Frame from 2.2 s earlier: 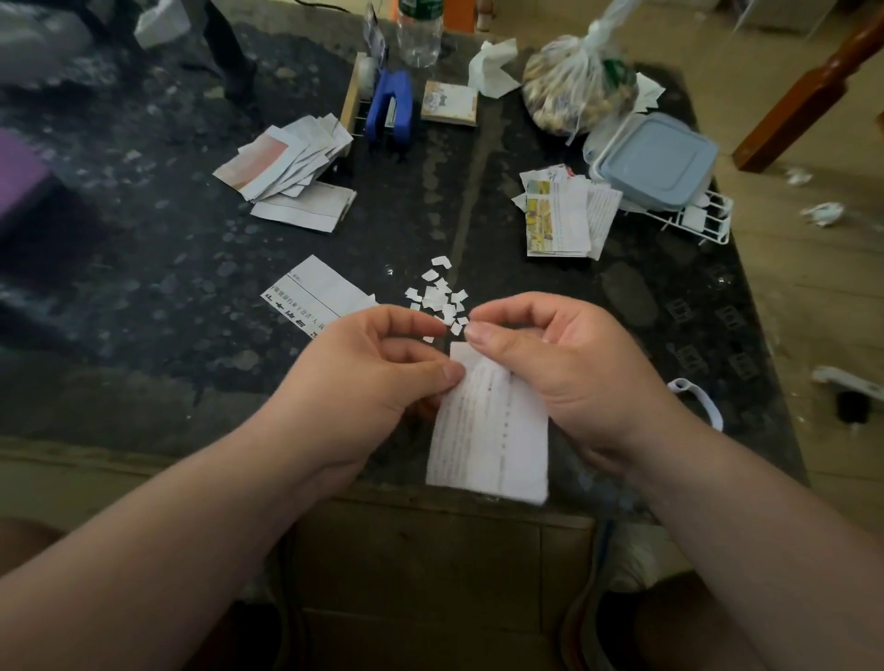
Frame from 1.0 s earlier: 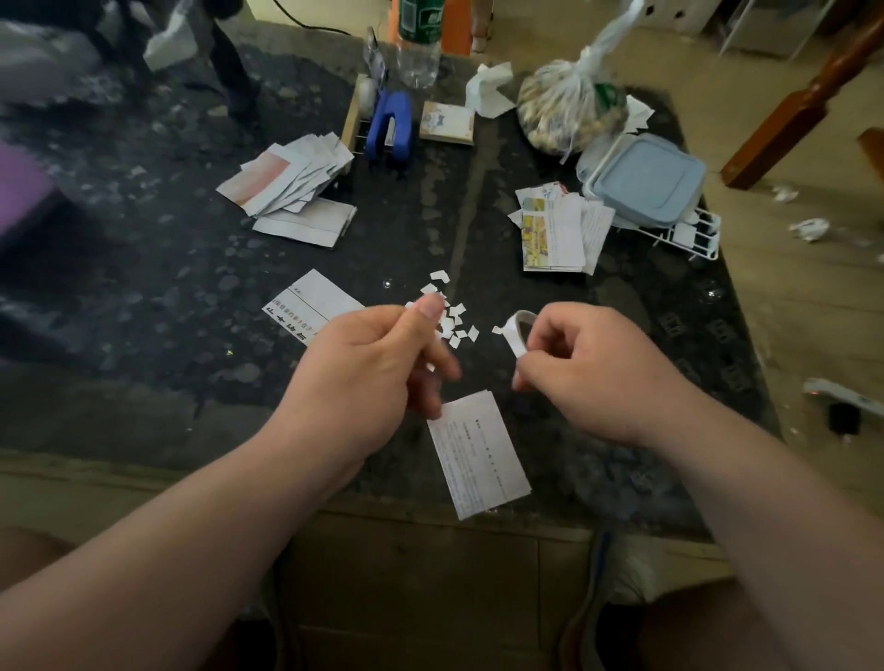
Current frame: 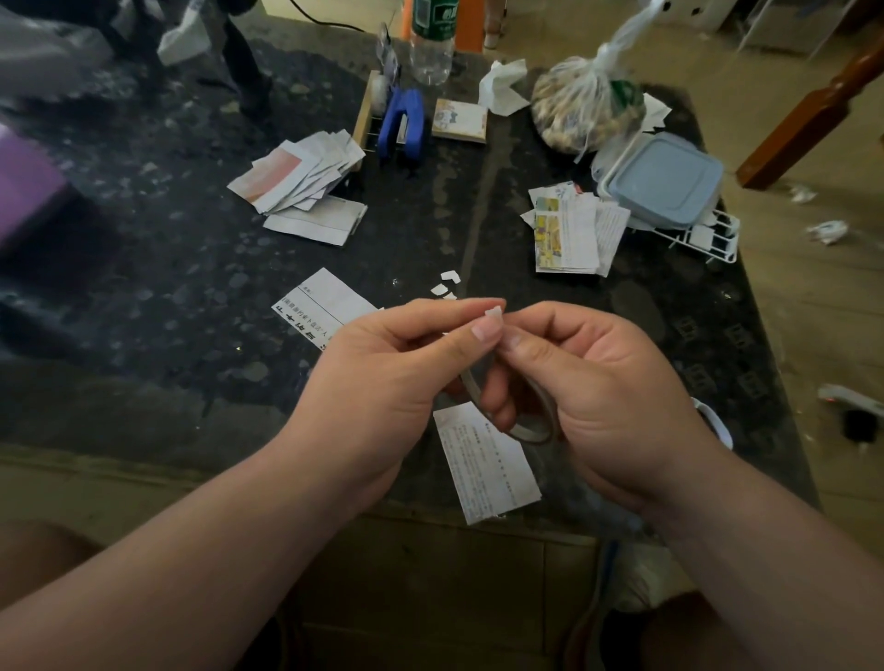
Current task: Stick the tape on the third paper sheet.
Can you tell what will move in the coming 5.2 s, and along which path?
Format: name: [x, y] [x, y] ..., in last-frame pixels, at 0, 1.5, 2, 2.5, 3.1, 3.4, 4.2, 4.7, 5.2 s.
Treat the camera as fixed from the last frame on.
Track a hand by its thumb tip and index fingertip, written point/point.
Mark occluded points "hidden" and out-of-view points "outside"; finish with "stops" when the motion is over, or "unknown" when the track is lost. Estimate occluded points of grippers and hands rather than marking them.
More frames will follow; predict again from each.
white tape roll: [511, 396] [579, 361] hidden hidden hidden hidden hidden hidden hidden
small piece of double-sided tape: [495, 314] [485, 308] [506, 327] [530, 349] [548, 312] [541, 329] [541, 319] [558, 316] [558, 313]
left hand: [490, 325]/[503, 314] [488, 315]/[500, 339] [525, 356]/[535, 373] [525, 359]/[529, 369] [473, 387]/[574, 332] [462, 385]/[565, 343] [465, 405]/[550, 323] [492, 397]/[560, 313] [488, 404]/[563, 317]
right hand: [506, 327]/[479, 345] [541, 357]/[542, 313] [518, 323]/[519, 361] [526, 310]/[554, 375] [544, 330]/[518, 312] [534, 359]/[520, 323] [557, 357]/[556, 362] [564, 335]/[536, 353] [570, 326]/[543, 344]

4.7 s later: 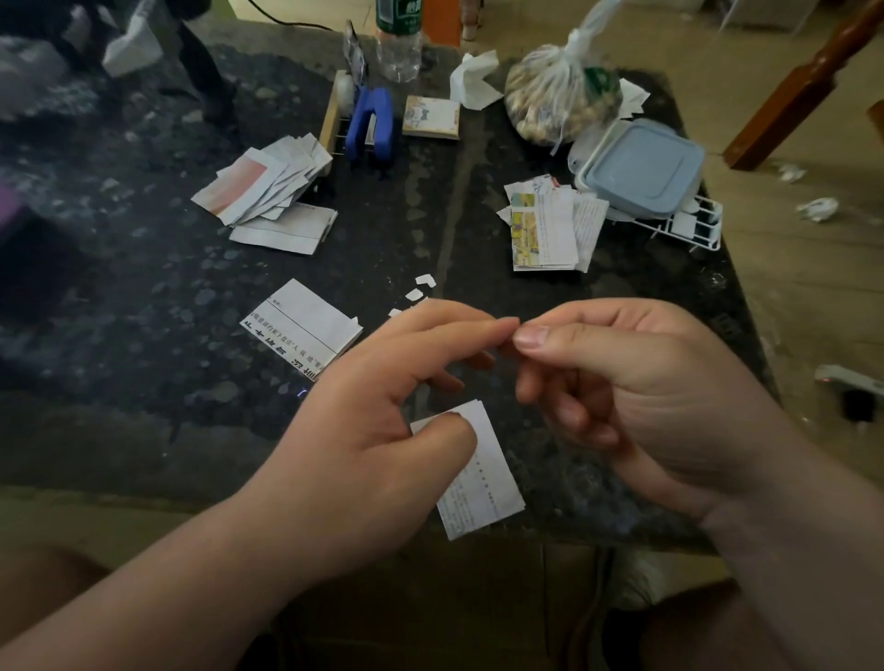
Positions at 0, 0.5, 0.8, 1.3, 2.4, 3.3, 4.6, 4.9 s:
small piece of double-sided tape: [518, 327] [518, 323] [518, 323] [521, 322] [539, 333] [524, 335] [515, 320] [522, 322]
left hand: [454, 415]/[523, 322] [452, 422]/[524, 327] [452, 421]/[521, 321] [452, 417]/[521, 315] [462, 423]/[532, 328] [476, 440]/[528, 334] [477, 473]/[546, 329] [490, 475]/[536, 326]
right hand: [523, 348]/[497, 367] [528, 338]/[501, 359] [530, 337]/[499, 355] [531, 326]/[503, 346] [557, 353]/[564, 368] [536, 348]/[536, 363] [522, 330]/[529, 365] [528, 335]/[518, 346]

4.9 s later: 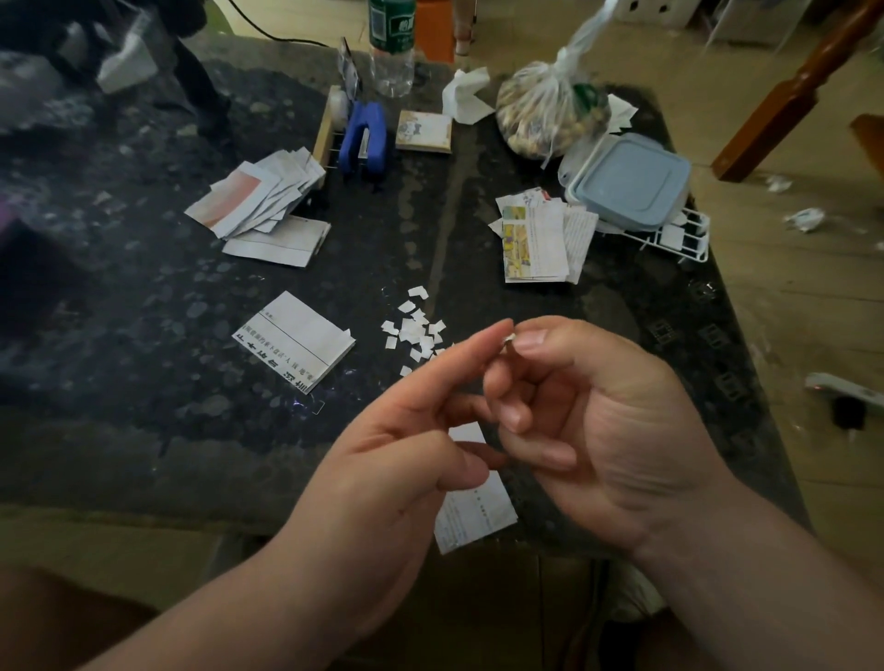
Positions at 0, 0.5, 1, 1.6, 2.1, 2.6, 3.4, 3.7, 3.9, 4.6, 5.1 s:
white printed paper sheet marked 14: [475, 501] [475, 501] [475, 501] [475, 501] [475, 501] [475, 501] [475, 501] [414, 494] [425, 504] [482, 470] [455, 482]
small piece of double-sided tape: [508, 338] [514, 334] [514, 344] [487, 374] [477, 385] hidden hidden hidden hidden hidden [450, 371]
left hand: [477, 490]/[523, 340] [485, 476]/[521, 325] [478, 476]/[523, 335] [471, 390]/[490, 367] [465, 370]/[481, 378] [444, 365]/[458, 360] [351, 374]/[355, 368] [410, 437]/[404, 380] [431, 454]/[435, 384] [466, 414]/[451, 368] [439, 419]/[460, 377]
right hand: [515, 350]/[504, 362] [505, 351]/[489, 366] [512, 360]/[500, 371] [481, 377]/[468, 388] [477, 398]/[475, 408] [473, 398]/[475, 409] [430, 379]/[447, 361] [444, 477]/[452, 396] [445, 471]/[455, 430] [470, 412]/[480, 423] [480, 403]/[456, 421]

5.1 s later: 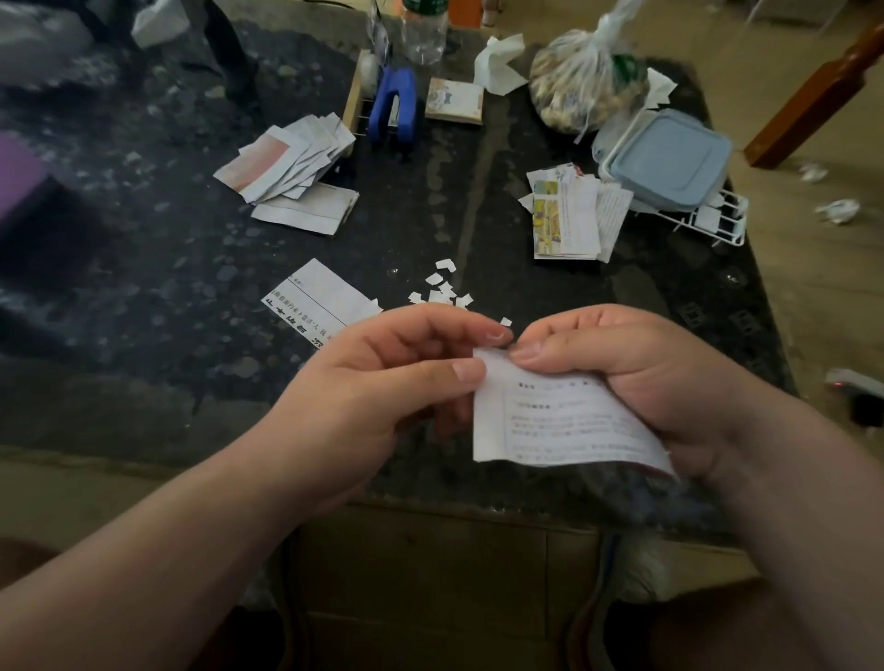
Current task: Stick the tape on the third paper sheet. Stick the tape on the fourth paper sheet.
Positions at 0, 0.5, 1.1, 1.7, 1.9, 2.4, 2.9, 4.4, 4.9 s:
white printed paper sheet marked 14: [564, 412] [595, 423] [564, 347] [488, 370] [467, 347] [461, 363] [525, 393] [140, 309] [192, 334]
printed paper sheet with small colour picture: [319, 300] [319, 300] [319, 300] [319, 300] [319, 300] [319, 300] [319, 300] [298, 312] [311, 283]
small piece of double-sided tape: [495, 336] [498, 369] hidden hidden hidden hidden hidden hidden hidden
left hand: [481, 383]/[503, 342] [502, 393]/[518, 366] [485, 358]/[474, 371] [454, 378]/[470, 379] [445, 377]/[476, 377] [445, 353]/[464, 387] [453, 368]/[464, 377] [139, 310]/[131, 294] [180, 320]/[178, 302]
right hand: [523, 368]/[497, 386] [532, 376]/[521, 403] [520, 333]/[492, 356] [472, 369]/[491, 366] [465, 360]/[475, 369] [475, 364]/[472, 375] [524, 306]/[521, 322] [287, 317]/[335, 288] [306, 262]/[317, 269]

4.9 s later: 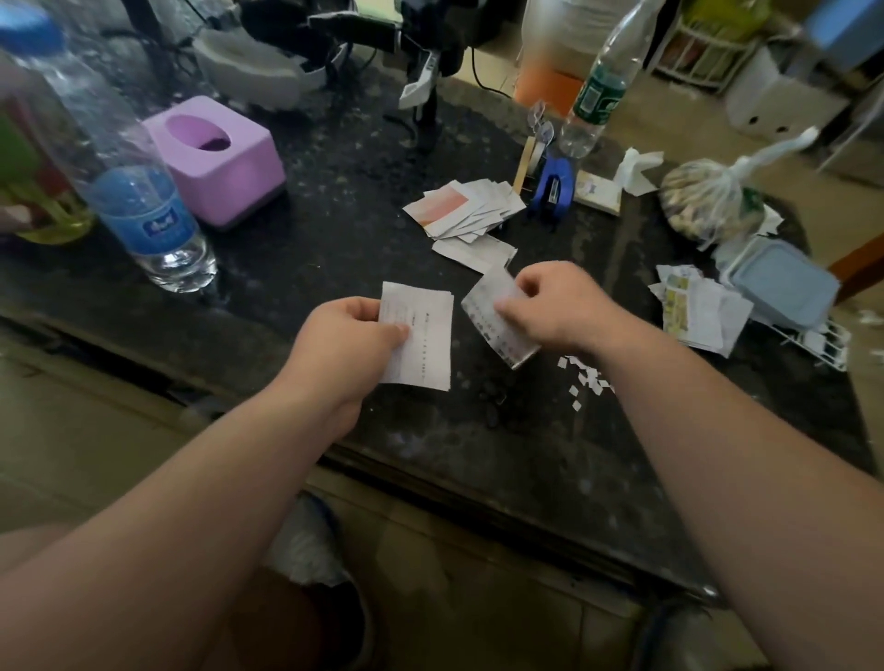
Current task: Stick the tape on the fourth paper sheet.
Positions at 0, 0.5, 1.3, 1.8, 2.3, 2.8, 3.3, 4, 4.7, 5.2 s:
white printed paper sheet marked 14: [416, 336] [581, 395] [658, 382] [634, 402] [634, 434] [646, 430] [667, 441] [669, 460] [665, 420] [663, 395]
printed paper sheet with small colour picture: [500, 317] [754, 458] [755, 487] [748, 410] [733, 412] [753, 412] [786, 415] [781, 425] [726, 420] [762, 400]
left hand: [403, 322]/[405, 308] [580, 359]/[572, 371] [644, 407]/[644, 392] [643, 359]/[653, 368] [654, 368]/[676, 372] [670, 353]/[683, 342] [690, 362]/[713, 345] [684, 373]/[716, 357] [635, 368]/[639, 361] [655, 387]/[681, 358]
right hand: [499, 299]/[506, 307] [672, 423]/[664, 429] [688, 437]/[684, 406] [712, 365]/[686, 372] [718, 386]/[671, 381] [712, 381]/[674, 376] [734, 384]/[688, 373] [728, 391]/[685, 383] [682, 404]/[655, 401] [723, 389]/[664, 394]

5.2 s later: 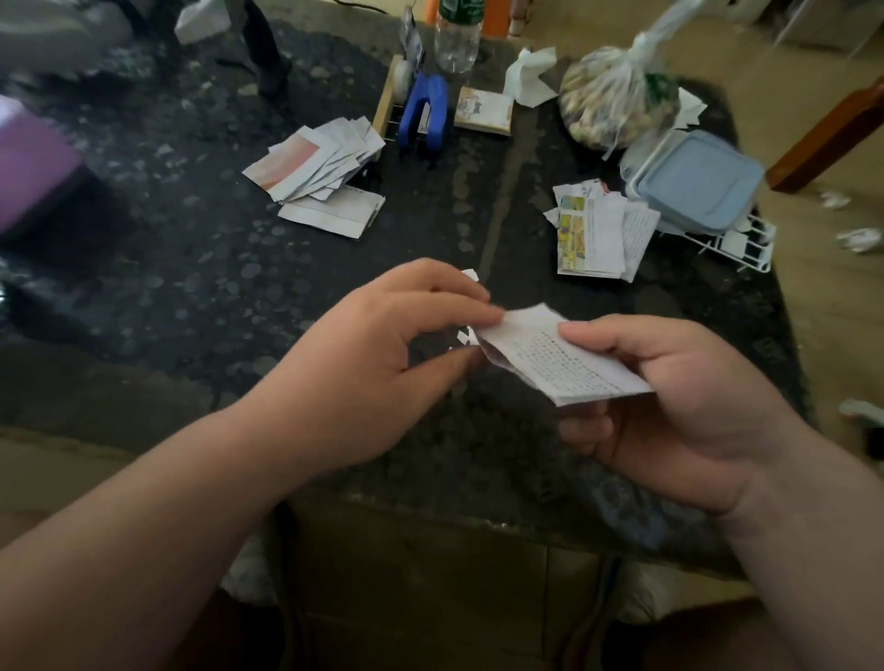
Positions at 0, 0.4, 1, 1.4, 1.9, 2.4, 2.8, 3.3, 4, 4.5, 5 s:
white printed paper sheet marked 14: [495, 356] [549, 298] [568, 354] [553, 356] [553, 355] [555, 355] [556, 382] [543, 410] [523, 362] [514, 348] [539, 327]
printed paper sheet with small colour picture: [559, 356] [495, 243] [521, 267] hidden hidden hidden hidden hidden hidden hidden hidden
left hand: [478, 350]/[512, 307] [492, 332]/[497, 347] [523, 362]/[523, 386] [518, 354]/[535, 308] [514, 332]/[533, 271] [518, 334]/[543, 273] [530, 361]/[546, 348] [534, 353]/[527, 389] [484, 310]/[494, 344] [512, 370]/[511, 388] [505, 338]/[440, 377]
right hand: [560, 336]/[504, 351] [620, 269]/[557, 319] [575, 313]/[552, 305] [560, 314]/[550, 307] [558, 305]/[553, 302] [550, 306]/[555, 305] [561, 317]/[592, 253] [539, 305]/[536, 329] [535, 339]/[508, 366] [531, 348]/[528, 408] [567, 362]/[519, 366]

